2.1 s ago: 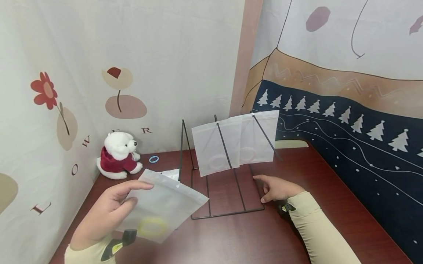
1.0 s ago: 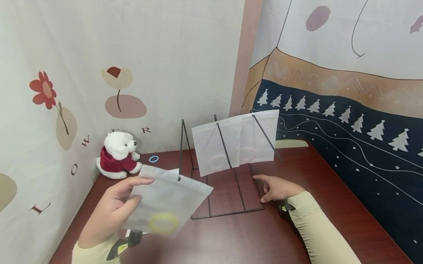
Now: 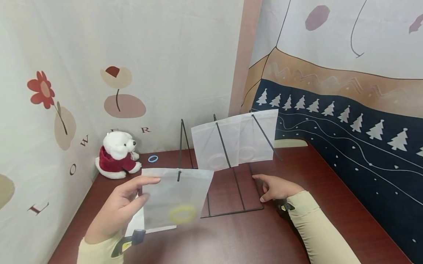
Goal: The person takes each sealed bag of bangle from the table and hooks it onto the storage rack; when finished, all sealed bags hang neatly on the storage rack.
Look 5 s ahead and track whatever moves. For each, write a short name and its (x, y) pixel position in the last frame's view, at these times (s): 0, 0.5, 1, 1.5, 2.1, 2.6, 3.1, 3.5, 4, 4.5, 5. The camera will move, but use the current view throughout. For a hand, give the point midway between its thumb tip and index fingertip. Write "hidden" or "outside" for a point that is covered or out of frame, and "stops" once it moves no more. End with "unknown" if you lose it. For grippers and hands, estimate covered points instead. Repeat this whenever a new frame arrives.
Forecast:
sealed bag with yellow bangle: (176, 199) (180, 198) (180, 194) (177, 184) (184, 180) (185, 177) (185, 174) (183, 171) (180, 166) (179, 163) (179, 160)
left hand: (147, 190) (154, 190) (155, 181) (152, 174) (164, 185) (170, 191) (169, 188) (167, 183) (164, 178) (161, 174) (157, 171)

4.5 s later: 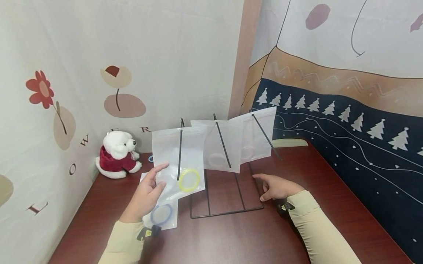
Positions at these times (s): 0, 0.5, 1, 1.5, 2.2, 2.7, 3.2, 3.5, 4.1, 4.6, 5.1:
sealed bag with yellow bangle: (179, 163) (179, 159) (177, 155) (183, 147) stops
left hand: (161, 174) (157, 170) (157, 169) (152, 169) (137, 171) (139, 187) (139, 192) (140, 194) (139, 193) (139, 193) (137, 188)

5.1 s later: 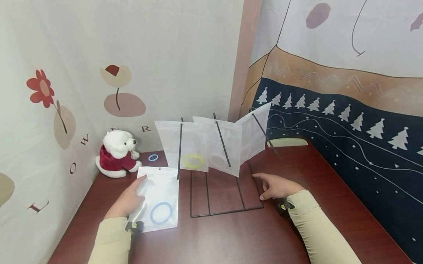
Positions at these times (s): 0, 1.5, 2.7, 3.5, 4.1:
sealed bag with blue bangle: (155, 198) (143, 192) (135, 190) (141, 189) (152, 193)
left hand: (137, 187) (117, 177) (103, 170) (110, 174) (124, 180)

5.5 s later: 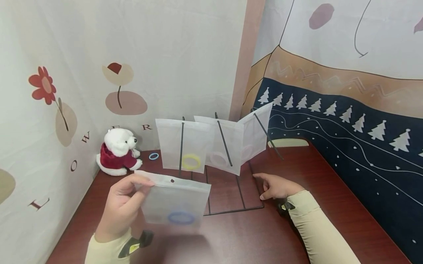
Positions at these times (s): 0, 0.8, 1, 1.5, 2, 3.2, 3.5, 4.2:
sealed bag with blue bangle: (173, 202) (183, 197) (185, 195) (186, 192) (181, 187) (190, 188) (188, 186) (185, 175)
left hand: (145, 186) (155, 184) (156, 183) (156, 180) (154, 177) (170, 193) (169, 189) (167, 179)

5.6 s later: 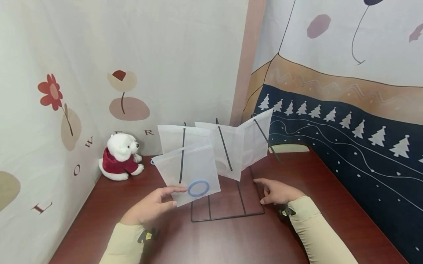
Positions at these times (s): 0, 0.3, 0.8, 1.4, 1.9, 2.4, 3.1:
sealed bag with blue bangle: (189, 174) (189, 173) (186, 174) (185, 166) (183, 162) (182, 162) (183, 155)
left hand: (175, 199) (175, 197) (172, 189) (167, 180) (163, 176) stops

